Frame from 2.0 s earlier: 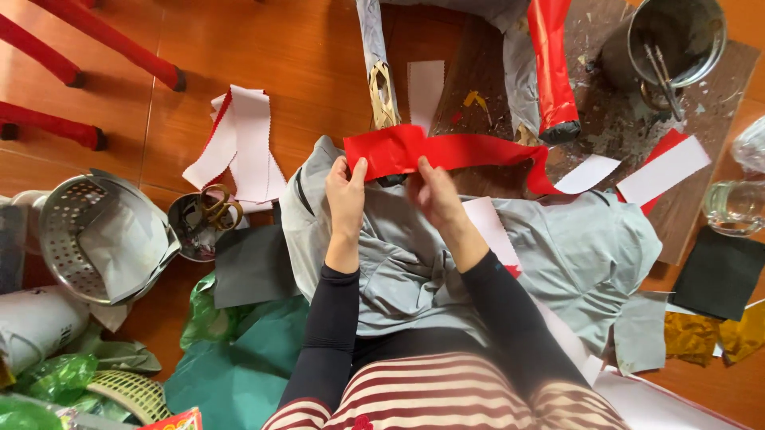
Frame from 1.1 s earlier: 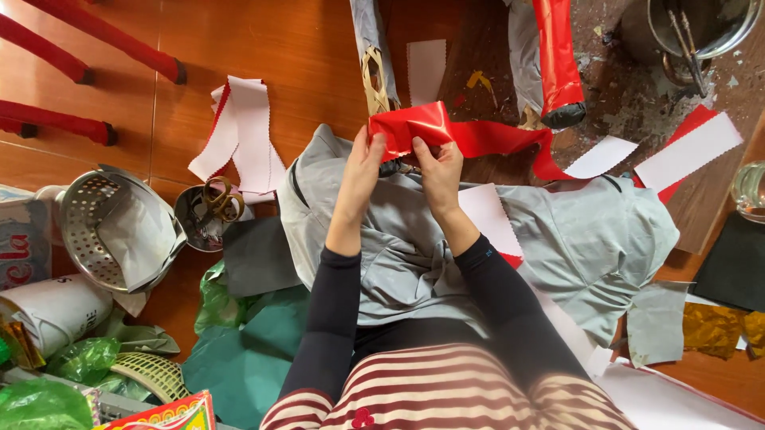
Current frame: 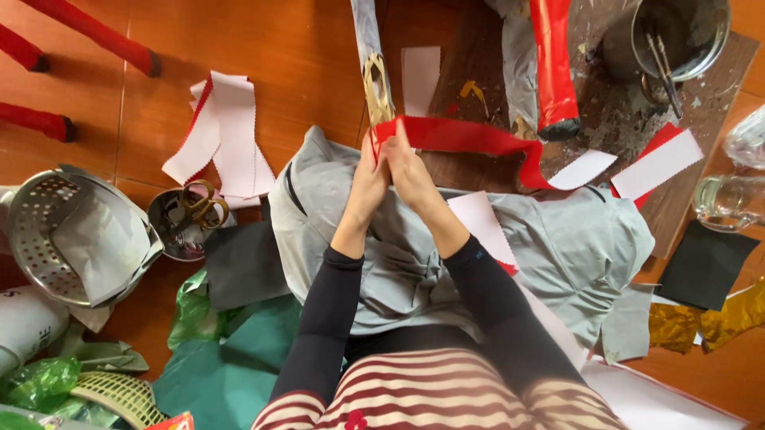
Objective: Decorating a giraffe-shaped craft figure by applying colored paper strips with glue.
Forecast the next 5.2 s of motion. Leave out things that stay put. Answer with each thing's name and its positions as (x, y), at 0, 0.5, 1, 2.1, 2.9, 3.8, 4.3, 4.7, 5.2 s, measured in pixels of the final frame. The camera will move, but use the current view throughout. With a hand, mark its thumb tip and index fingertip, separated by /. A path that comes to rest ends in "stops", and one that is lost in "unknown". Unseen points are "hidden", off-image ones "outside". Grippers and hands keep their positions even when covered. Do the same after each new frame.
giraffe-shaped woven figure covered in grey paper: (516, 30) (513, 8) (503, 1) outside outside outside outside outside outside
long red paper strip with white back: (460, 135) (462, 146) (315, 117) (404, 99) (288, 52) (381, 93) (351, 90) outside (377, 47)
left hand: (390, 144)/(385, 122) (378, 139)/(356, 112) (278, 97)/(223, 80) (377, 133)/(366, 119) (308, 34)/outside (383, 110)/(341, 78) (385, 108)/(331, 80) (381, 29)/outside (367, 74)/(345, 54)
right hand: (394, 146)/(402, 125) (372, 119)/(366, 120) (366, 117)/(364, 105) (399, 118)/(394, 135) (359, 101)/(364, 100) (391, 88)/(387, 104) (350, 75)/(350, 76) (362, 64)/(370, 54) (397, 70)/(389, 79)

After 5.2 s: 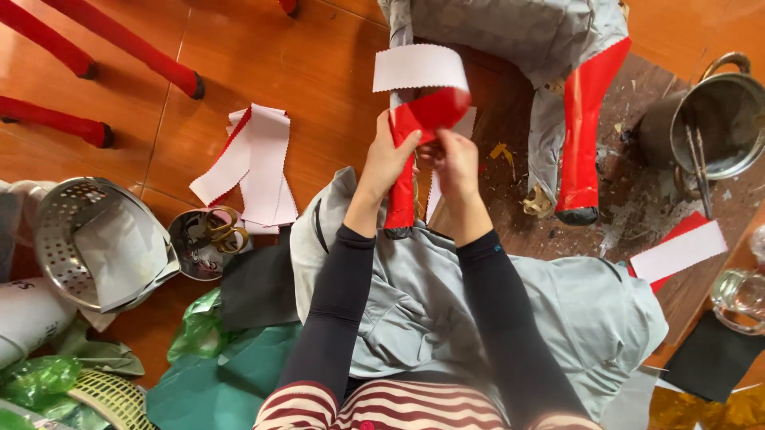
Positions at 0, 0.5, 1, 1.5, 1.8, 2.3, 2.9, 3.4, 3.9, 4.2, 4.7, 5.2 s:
giraffe-shaped woven figure covered in grey paper: (502, 26) (490, 24) (498, 16) (486, 15) (490, 17) (506, 13) (507, 19) stops
long red paper strip with white back: (428, 107) (396, 134) (354, 87) (403, 90) (413, 91) (413, 85) (441, 85) (446, 83) (437, 87) (420, 95) (415, 96) (414, 91)
thin glue stick applicator: (696, 167) (696, 167) (696, 167) (696, 167) (696, 167) (696, 167) (709, 160) (718, 155) (670, 160) (639, 192) (446, 99) (561, 132)
left hand: (417, 132)/(398, 110) (419, 146)/(396, 109) (355, 83)/(304, 50) (396, 97)/(369, 72) (417, 105)/(395, 84) (407, 61)/(350, 17) (408, 62)/(416, 60) (411, 52)/(420, 56) (407, 56)/(414, 55) (399, 63)/(401, 48) (396, 75)/(396, 43) (401, 91)/(396, 44)
right hand: (441, 128)/(432, 135) (391, 100)/(393, 97) (389, 96)/(402, 82) (420, 92)/(413, 91) (426, 104)/(422, 119) (404, 60)/(394, 59) (738, 155)/(735, 154) (719, 188)/(720, 182) (662, 201)/(679, 194) (658, 194)/(644, 194) (482, 139)/(480, 119) (609, 125)/(615, 89)

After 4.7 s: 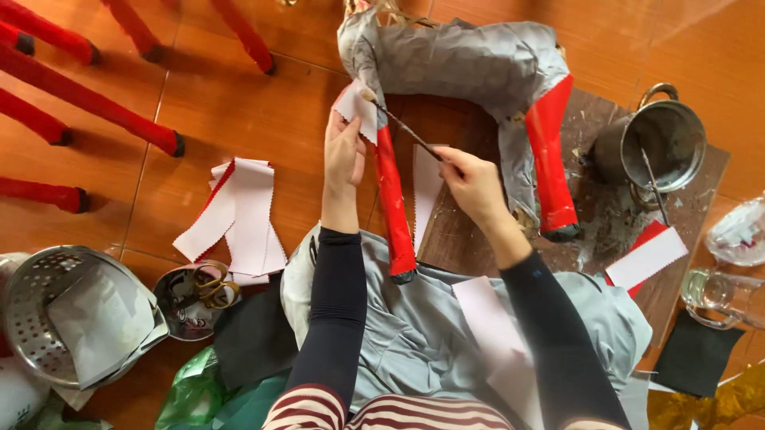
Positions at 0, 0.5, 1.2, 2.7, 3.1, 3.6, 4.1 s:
giraffe-shaped woven figure covered in grey paper: (454, 60) (454, 60) (454, 60) (454, 60) (469, 82) (382, 111) (372, 106)
long red paper strip with white back: (378, 134) (377, 130) (383, 133) (389, 177) (427, 169) (528, 211) (435, 219)
thin glue stick applicator: (409, 130) (517, 156) (647, 186) stops
left hand: (359, 116)/(355, 87) (365, 130)/(355, 88) (323, 101)/(344, 72) (335, 132)/(311, 119) (411, 203)/(397, 197) (392, 317)/(432, 248) (413, 201)/(432, 204)
right hand: (445, 168)/(440, 150) (555, 147)/(554, 116) (389, 143)/(393, 137) (391, 203)/(388, 177) (438, 221)/(428, 180) (539, 297)/(527, 241) (680, 377)/(675, 380)

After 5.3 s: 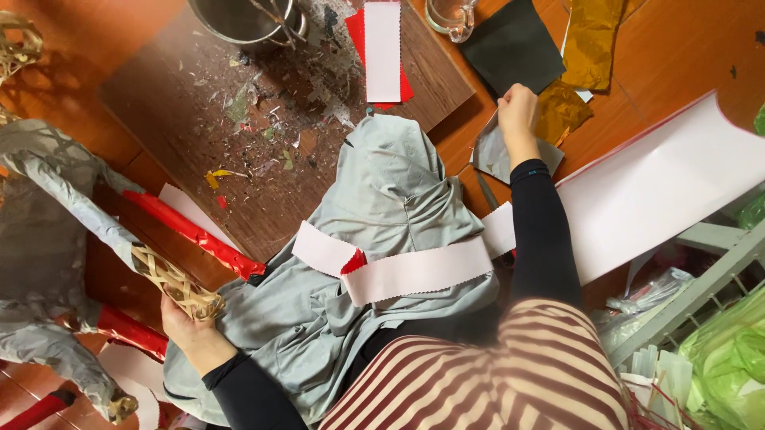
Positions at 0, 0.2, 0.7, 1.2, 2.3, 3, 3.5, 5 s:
giraffe-shaped woven figure covered in grey paper: (42, 227) (41, 219) (52, 272) stops
long red paper strip with white back: (191, 233) (194, 231) (223, 216) (223, 216) (223, 216) (223, 216) hidden hidden
black paper sheet: (514, 50) (516, 47) (460, 86) (357, 198) (344, 204) (309, 179) (293, 197) (258, 220)
black paper sheet: hidden hidden (451, 110) (310, 202) (450, 72) (480, 59) (505, 50) (505, 50)
left hand: (164, 285)/(169, 272) (160, 296)/(161, 285) (264, 303)/(266, 295) (333, 233)/(319, 219) (312, 251)/(304, 241) (295, 258)/(318, 243) (272, 255)/(293, 230) (241, 246)/(229, 236)
right hand: (499, 97)/(506, 97) (499, 92)/(506, 95) (418, 153)/(420, 152) (362, 213)/(356, 201) (444, 102)/(453, 73) (292, 205)/(287, 224) (285, 207)/(269, 224) (219, 228)/(224, 220)

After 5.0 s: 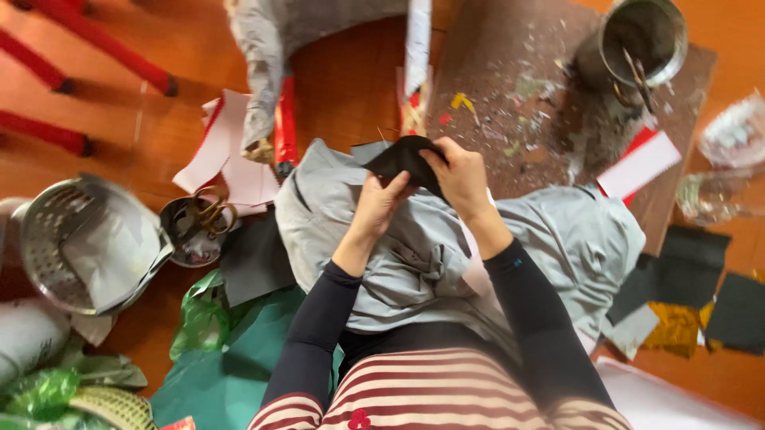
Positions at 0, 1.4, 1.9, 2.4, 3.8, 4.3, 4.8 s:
giraffe-shaped woven figure covered in grey paper: (329, 12) (258, 50) (266, 35) (412, 56) (408, 18) outside outside
long red paper strip with white back: hidden (403, 108) (399, 115) (415, 96) (437, 123) (443, 112) (448, 113)
black paper sheet: (409, 161) (448, 171) (430, 172) (431, 175) (424, 185) (424, 181) (428, 179)
long red paper strip with white back: (476, 263) hidden hidden hidden (506, 260) (629, 197) (620, 189)
left hand: (406, 173)/(401, 153) (444, 154)/(421, 127) (443, 144)/(432, 124) (423, 134)/(436, 121) (441, 169)/(435, 148) (440, 166)/(435, 151) (447, 165)/(442, 139)
right hand: (423, 151)/(429, 149) (426, 196)/(412, 197) (444, 154)/(469, 138) (426, 117)/(441, 78) (501, 243)/(514, 248) (632, 97)/(630, 96) (627, 50)/(632, 47)

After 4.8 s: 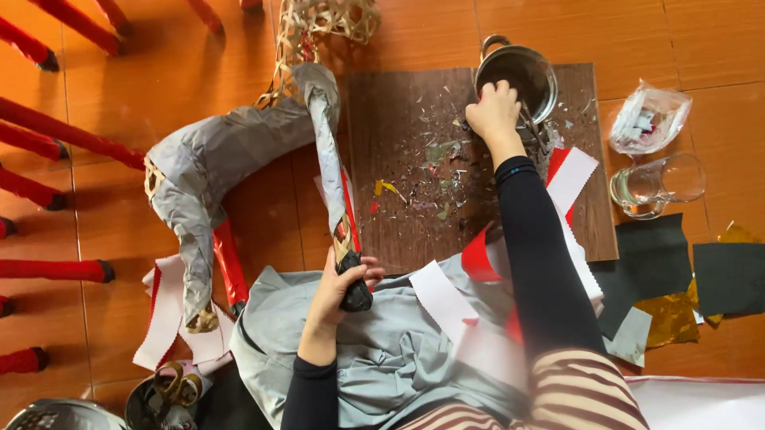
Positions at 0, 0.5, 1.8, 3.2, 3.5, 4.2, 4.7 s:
giraffe-shaped woven figure covered in grey paper: (239, 141) (234, 147) (243, 164) (232, 154) (229, 152) (222, 136) (221, 131)
long red paper strip with white back: (350, 215) hidden (323, 206) (317, 207) (323, 211) hidden hidden
black paper sheet: (354, 284) (355, 276) (360, 285) hidden (366, 294) (359, 268) (360, 262)
long red paper strip with white back: (526, 227) (502, 238) (396, 247) (401, 242) (411, 247) (302, 246) (309, 228)
left hand: (363, 267)/(353, 241) (349, 244)/(351, 243) (326, 259)/(333, 257) (362, 268)/(347, 241) (336, 265)/(352, 251) (278, 280)/(238, 281) (323, 267)/(329, 272)
right hand: (481, 103)/(485, 98) (441, 171)/(426, 147) (384, 261)/(383, 255) (342, 281)/(353, 243) (341, 246)/(347, 224) (337, 230)/(327, 231) (334, 225)/(330, 229)

